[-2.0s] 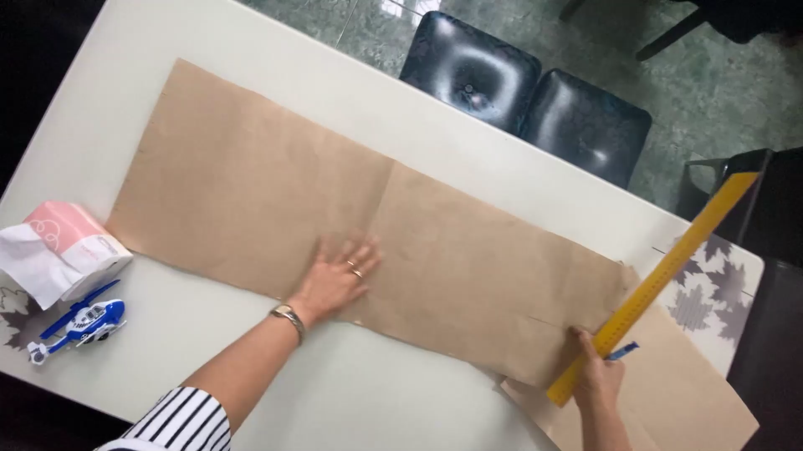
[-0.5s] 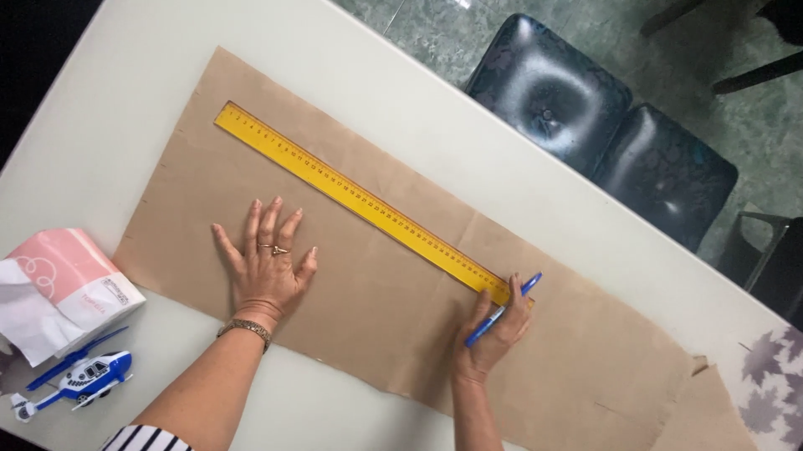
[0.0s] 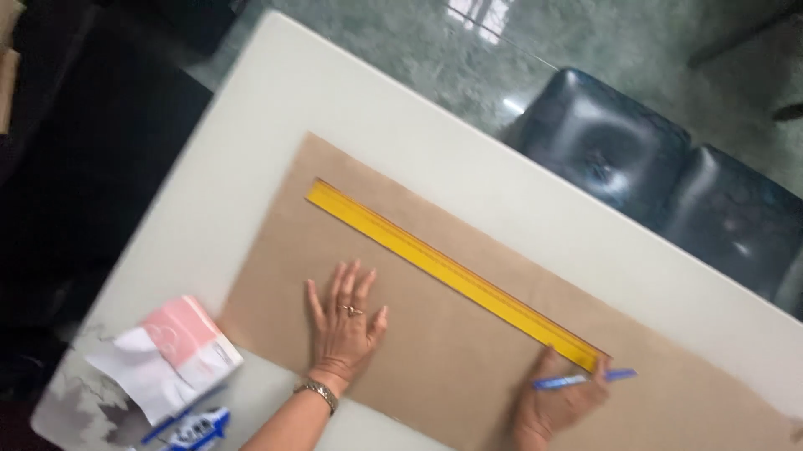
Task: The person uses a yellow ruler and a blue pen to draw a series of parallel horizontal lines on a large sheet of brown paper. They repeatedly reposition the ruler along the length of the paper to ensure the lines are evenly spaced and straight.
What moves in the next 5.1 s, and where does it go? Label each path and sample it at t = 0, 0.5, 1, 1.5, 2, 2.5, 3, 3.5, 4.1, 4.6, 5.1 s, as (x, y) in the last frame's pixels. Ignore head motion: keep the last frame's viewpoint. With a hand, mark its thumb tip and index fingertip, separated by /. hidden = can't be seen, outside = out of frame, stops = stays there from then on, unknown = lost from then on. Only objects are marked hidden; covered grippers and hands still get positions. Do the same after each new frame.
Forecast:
yellow ruler: (457, 277) (458, 270) (445, 261) (445, 263) (443, 263) (441, 262) (424, 255) (414, 251) (412, 250) (436, 267) (416, 255)
blue pen: (585, 378) (587, 379) (573, 367) (578, 370) (575, 367) (573, 367) (574, 369) (573, 371) (574, 370) (569, 363) (564, 365)
left hand: (383, 310)/(372, 271) (339, 241)/(327, 199) (338, 238)/(318, 197) (340, 237)/(320, 195) (337, 233)/(319, 192) (334, 232)/(318, 192) (331, 231)/(319, 191) stops
right hand: (553, 346)/(603, 360) (563, 353)/(605, 357) (552, 346)/(585, 340) (558, 352)/(588, 345) (556, 351)/(583, 343) (553, 351)/(583, 343) (558, 352)/(582, 343) (555, 354)/(578, 347) (555, 352)/(579, 344) (553, 348)/(575, 337) (550, 348)/(567, 339)

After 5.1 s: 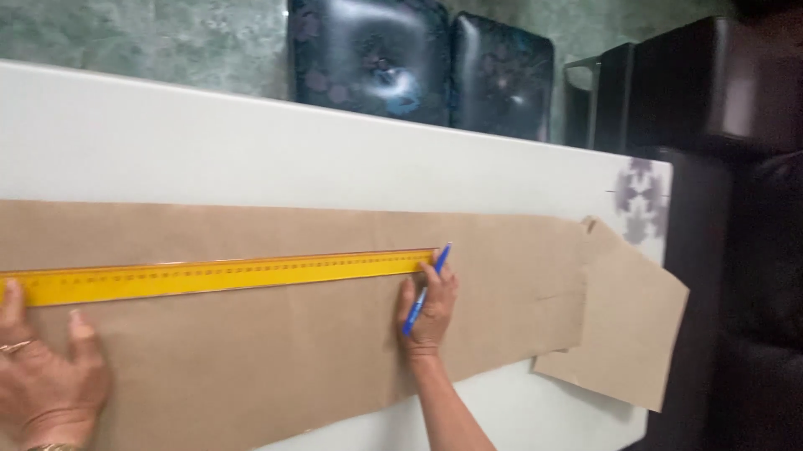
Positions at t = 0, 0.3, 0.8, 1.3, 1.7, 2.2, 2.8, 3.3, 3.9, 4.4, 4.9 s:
yellow ruler: (226, 276) (216, 279) (217, 277) (219, 277) (221, 276) (252, 273) (251, 273) (237, 273) (244, 269) (259, 271) (250, 268)
blue pen: (427, 289) (427, 291) (427, 294) (428, 293) (427, 294) (431, 290) (431, 289) (432, 289) (431, 286) (50, 237) outside
left hand: (74, 318)/(8, 284) (74, 318)/(1, 289) (69, 315)/(8, 289) (71, 314)/(11, 289) (72, 319)/(6, 287) (79, 316)/(9, 284) (82, 313)/(13, 281) (60, 309)/(26, 282) (199, 284)/(26, 275) (173, 276)/(33, 272) (136, 294)/(38, 265)
right hand: (410, 281)/(419, 266) (411, 283)/(419, 269) (413, 284)/(419, 273) (411, 284)/(420, 270) (411, 285)/(419, 271) (413, 282)/(424, 269) (414, 282)/(424, 268) (417, 279)/(423, 266) (416, 277)/(420, 265) outside outside

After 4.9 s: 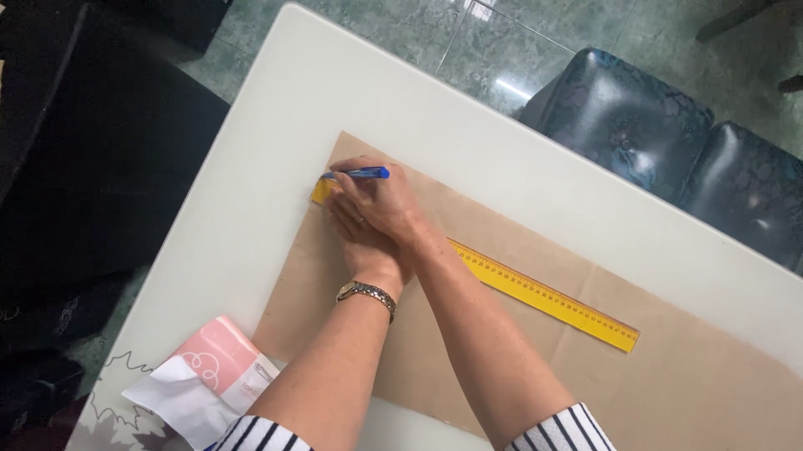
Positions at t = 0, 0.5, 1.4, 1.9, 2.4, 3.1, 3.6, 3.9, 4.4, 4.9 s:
yellow ruler: (474, 263) (460, 261) (444, 260) (455, 263) (450, 302) (460, 305) (463, 302) (461, 302) (444, 297) (442, 294)
blue pen: (356, 174) (496, 242) (698, 384) (654, 379) (667, 405) (658, 401) stops
left hand: (393, 243)/(356, 196) (431, 254)/(348, 201) (416, 255)/(327, 190) (295, 190)/(293, 185) (288, 231)/(278, 230) (310, 236)/(289, 224) (314, 233)/(294, 225) (316, 235)/(296, 226) (315, 234)/(313, 229) (380, 275)/(315, 225)
right hand: (338, 176)/(331, 168) (467, 243)/(465, 236) (689, 367)/(664, 367) (641, 363)/(630, 351) (629, 381)/(630, 388) (611, 377)/(615, 388) stops

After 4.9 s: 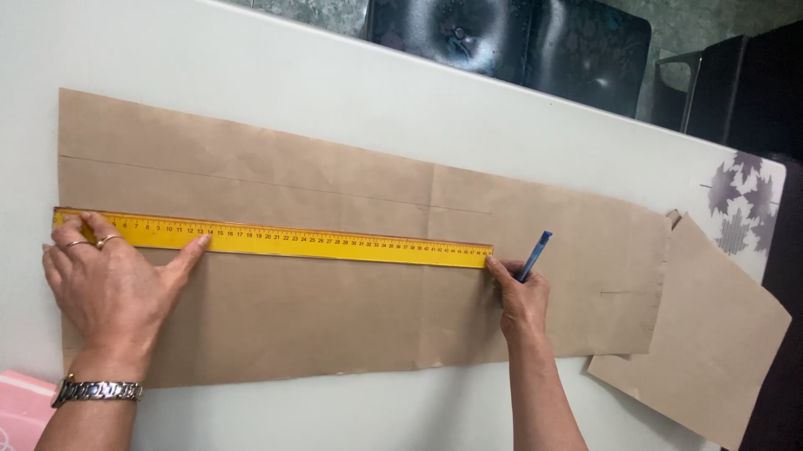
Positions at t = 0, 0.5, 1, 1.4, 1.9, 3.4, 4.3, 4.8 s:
yellow ruler: (286, 242) (288, 243) (295, 240) (310, 241) (300, 241) (290, 256) (311, 276) (308, 276)
blue pen: (531, 264) (527, 262) (533, 240) (177, 181) (105, 193) (526, 289) stops
left hand: (204, 245)/(83, 214) (239, 252)/(86, 212) (249, 242)/(96, 212) (224, 253)/(107, 211) (205, 239)/(104, 211) (43, 228)/(26, 231) (94, 262)/(60, 261) (93, 267)/(58, 263)
right hand: (488, 258)/(495, 266) (487, 256)/(494, 269) (513, 233)/(499, 243) (140, 187)/(133, 183) (84, 206)/(71, 196) (496, 276)/(497, 277) (489, 284)/(500, 290) (491, 283)/(500, 288)

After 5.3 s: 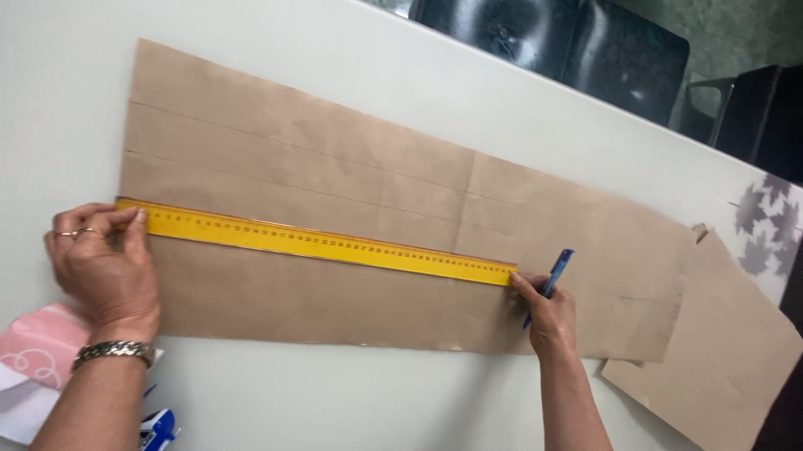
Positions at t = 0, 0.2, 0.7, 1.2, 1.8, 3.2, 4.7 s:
yellow ruler: (325, 247) (324, 246) (319, 248) (321, 248) (329, 249) (346, 251) (324, 247)
blue pen: (548, 287) (549, 288) (547, 289) (548, 288) (553, 279) (212, 177) (544, 303)
left hand: (137, 216)/(134, 216) (146, 223)/(138, 211) (253, 244)/(128, 211) (263, 244)/(126, 210) (266, 247)/(133, 209) (282, 248)/(165, 211) (160, 221)/(95, 212)
right hand: (513, 275)/(520, 285) (512, 278)/(524, 290) (509, 279)/(522, 291) (509, 276)/(518, 288) (511, 276)/(516, 286) (171, 177)/(168, 170) (528, 282)/(517, 284)

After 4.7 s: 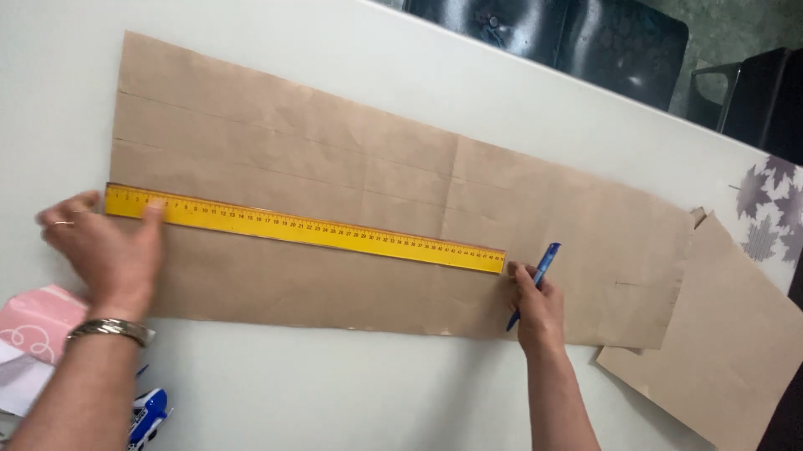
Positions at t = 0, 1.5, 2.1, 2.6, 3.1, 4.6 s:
yellow ruler: (315, 233) (326, 268) (322, 270) (322, 269) (314, 268) (307, 269)
blue pen: (534, 284) (533, 298) stops
left hand: (155, 207)/(93, 197) (132, 242)/(103, 240) (131, 247)/(101, 244) (132, 246)/(101, 244) (129, 243)/(123, 250) (259, 269)/(121, 238)
right hand: (518, 264)/(507, 267) (499, 286)/(506, 296) (497, 287)/(503, 296) stops

